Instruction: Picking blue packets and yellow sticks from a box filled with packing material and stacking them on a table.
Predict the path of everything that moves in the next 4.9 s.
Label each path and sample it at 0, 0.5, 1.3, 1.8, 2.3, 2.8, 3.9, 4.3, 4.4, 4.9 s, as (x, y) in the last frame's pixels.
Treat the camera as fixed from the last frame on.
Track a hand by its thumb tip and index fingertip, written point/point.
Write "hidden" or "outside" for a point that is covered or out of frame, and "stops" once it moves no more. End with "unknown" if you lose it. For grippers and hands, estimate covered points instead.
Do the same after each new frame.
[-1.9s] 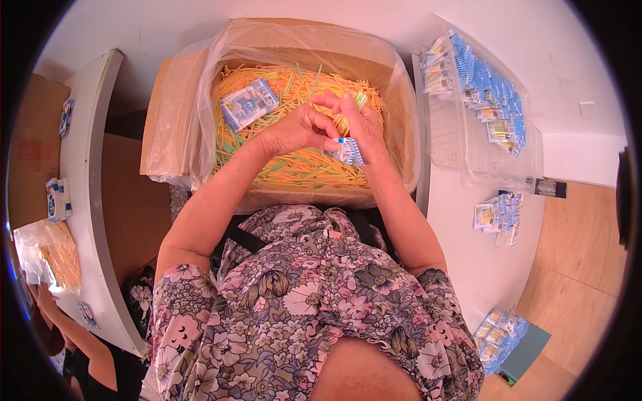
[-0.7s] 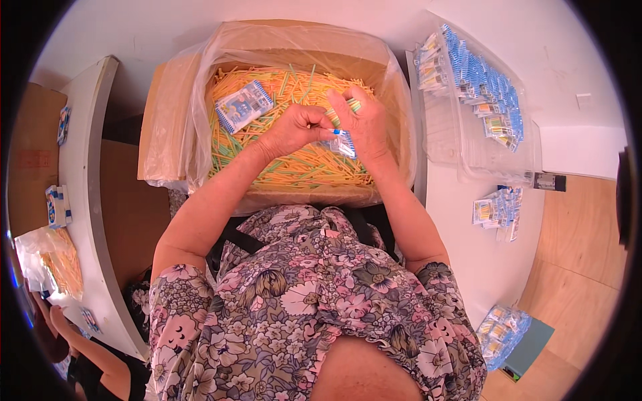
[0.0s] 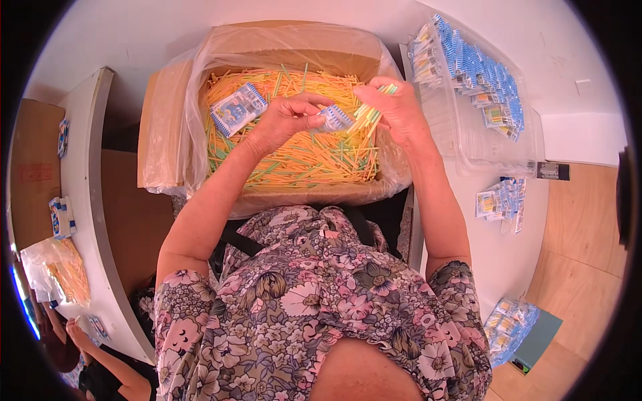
blue and white packet: (334, 119) (338, 120) (334, 111) (402, 191) (489, 195) (491, 205) stops
blue and white packet: (238, 109) (238, 109) (238, 109) (238, 109) (238, 109) (242, 101) (263, 84) (254, 76) (247, 73) (256, 76)
bunch of yellow and green sticks: (371, 111) (360, 108) (340, 108) hidden hidden hidden hidden hidden hidden hidden
bunch of yellow sticks: hidden hidden hidden hidden hidden hidden hidden (308, 133) (316, 102) (306, 78)
left hand: (322, 119)/(326, 119) (323, 124)/(330, 120) (321, 115)/(328, 111) (287, 116)/(292, 109) (224, 115)/(228, 82) (224, 96)/(216, 84) (265, 85)/(269, 79) (257, 79)/(258, 79) (251, 78)/(252, 79) (257, 82)/(262, 81)
right hand: (360, 87)/(366, 94) (342, 95)/(356, 99) (338, 93)/(351, 97) (431, 191)/(438, 181) (496, 196)/(505, 195) (514, 214)/(525, 214) (307, 166)/(310, 153) (303, 138)/(309, 135) (303, 107)/(306, 116) (297, 69)/(296, 78)

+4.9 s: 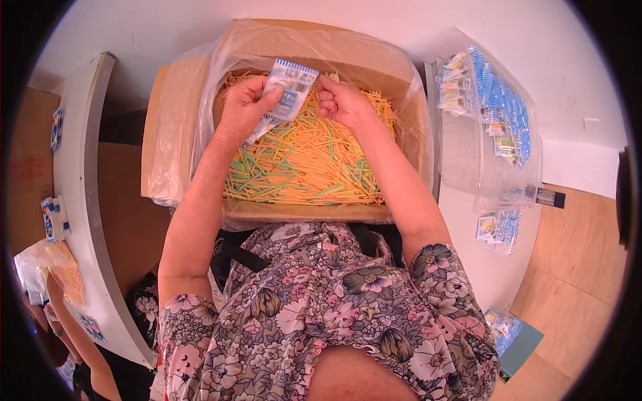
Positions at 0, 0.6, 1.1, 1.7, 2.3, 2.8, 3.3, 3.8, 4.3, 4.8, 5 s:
blue and white packet: (288, 90) (336, 121) (387, 176) (382, 170) (370, 144) (369, 140) (374, 142) (374, 149) (376, 151) (490, 228) (489, 233)
blue and white packet: (261, 128) (261, 128) (261, 128) (261, 128) (261, 128) (261, 128) (261, 128) (261, 128) (261, 128) (261, 128) (276, 118)
bunch of yellow sticks: (329, 88) (397, 123) (389, 130) (394, 133) (390, 185) (387, 188) (412, 149) (402, 141) hidden hidden hidden
left hand: (281, 91)/(286, 90) (323, 115)/(327, 119) (377, 170)/(383, 167) (374, 161)/(378, 158) (359, 138)/(361, 138) (359, 134)/(361, 134) (361, 144)/(368, 136) (364, 147)/(369, 142) (367, 142)/(370, 141) (245, 114)/(240, 93) (245, 103)/(243, 83)
right hand: (320, 78)/(319, 87) (401, 105)/(382, 113) (381, 129)/(382, 107) (380, 127)/(383, 134) (382, 172)/(387, 172) (378, 173)/(381, 172) (416, 123)/(418, 134) (397, 121)/(405, 130) (391, 158)/(399, 149) (494, 230)/(495, 229) (498, 230)/(501, 231)

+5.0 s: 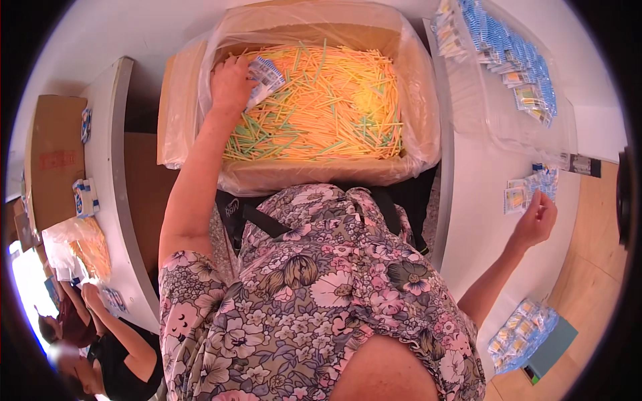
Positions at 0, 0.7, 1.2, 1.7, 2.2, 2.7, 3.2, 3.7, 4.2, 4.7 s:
blue and white packet: (263, 78) (259, 63) (258, 58) (261, 55) (304, 105) (338, 125) (330, 97) (339, 104) (331, 98) (336, 87)
bunch of yellow sticks: hidden hidden (304, 105) (325, 58) (320, 60) (341, 85) (374, 105) (367, 92) (363, 124) (379, 115)
left hand: (250, 78)/(245, 61) (255, 62)/(254, 57) (256, 56)/(253, 53) (259, 55)/(259, 52) (307, 97)/(316, 93) (336, 114)/(338, 111) (325, 98)/(327, 97) (331, 102)/(334, 99) (330, 89)/(335, 95) (326, 94)/(329, 89)
right hand: (530, 191)/(533, 192) (310, 120)/(311, 119) (315, 112)/(324, 114) (313, 47)/(310, 50) (314, 57)/(304, 65) (323, 84)/(336, 83) (370, 74)/(376, 85) (362, 67)/(371, 76) (346, 104)/(352, 108) (364, 87)/(372, 97)

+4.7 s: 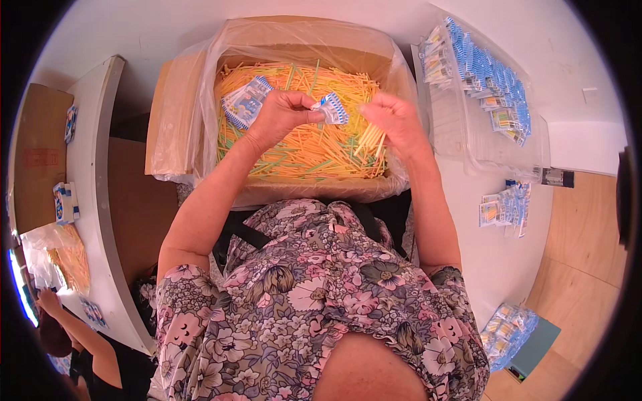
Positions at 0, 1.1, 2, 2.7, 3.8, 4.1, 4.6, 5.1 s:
blue and white packet: (330, 109) (335, 125) (335, 112) (485, 205) (492, 207) stops
blue and white packet: (246, 101) (246, 101) (246, 101) (246, 101) (263, 76) (273, 86) (337, 153) (330, 159)
bunch of yellow sticks: (371, 138) (351, 115) hidden hidden hidden hidden hidden hidden
bunch of yellow sticks: hidden hidden hidden hidden hidden (322, 142) (341, 106) (340, 121)
left hand: (321, 115)/(323, 110) (325, 135)/(326, 132) (323, 118)/(328, 118) (238, 107)/(239, 77) (255, 72)/(254, 70) (273, 79)/(279, 80) (334, 147)/(337, 148) (333, 146)/(336, 144)
right hand: (359, 112)/(365, 122) (338, 86)/(355, 91) (336, 116)/(345, 100) (500, 201)/(508, 200) (318, 143)/(319, 142) (323, 144)/(327, 142) (332, 119)/(349, 127) (355, 113)/(353, 118)

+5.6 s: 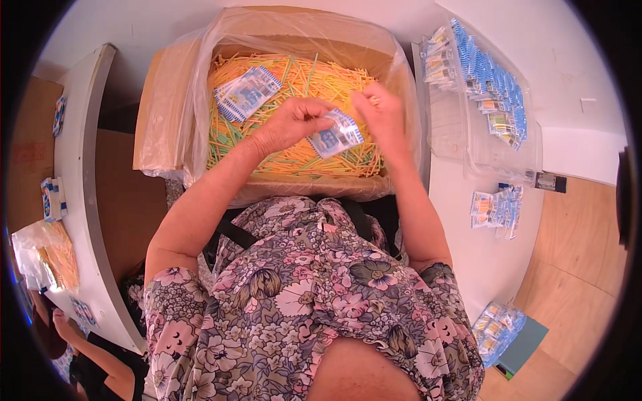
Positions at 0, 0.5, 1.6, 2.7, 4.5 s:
blue and white packet: (335, 133) (329, 126) (321, 114) (332, 114) (482, 210)
blue and white packet: (248, 93) (248, 93) (248, 93) (248, 93) (263, 85)
bunch of yellow sticks: (361, 108) (372, 133) (356, 166) (376, 126) hidden
left hand: (331, 128)/(331, 129) (325, 125)/(329, 123) (320, 104)/(326, 110) (323, 116)/(326, 113) (239, 93)/(237, 72)
right hand: (349, 102)/(354, 110) (368, 113)/(370, 122) (349, 152)/(356, 153) (369, 105)/(371, 112) (497, 213)/(509, 211)

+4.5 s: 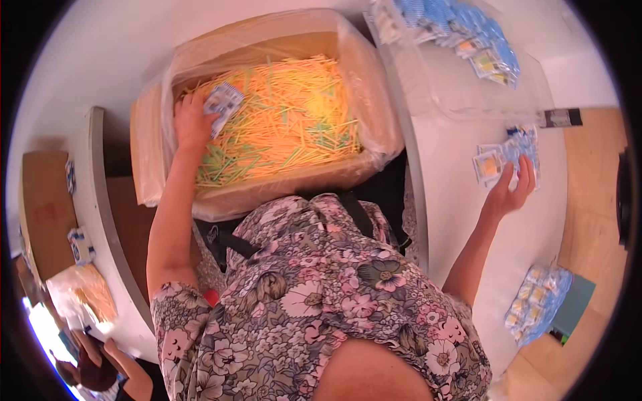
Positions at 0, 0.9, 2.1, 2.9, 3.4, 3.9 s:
blue and white packet: (223, 103) (226, 92) (312, 118) (297, 112) (294, 108) (300, 115)
left hand: (211, 116)/(203, 99) (221, 100)/(220, 97) (311, 117)/(314, 114) (297, 109)/(300, 106) (294, 107)/(299, 101) (297, 114)/(302, 109)
right hand: (505, 161)/(518, 155) (307, 101)/(307, 101) (303, 94)/(308, 92) (308, 90)/(316, 91) (306, 68)/(312, 71) (291, 75)/(309, 78)

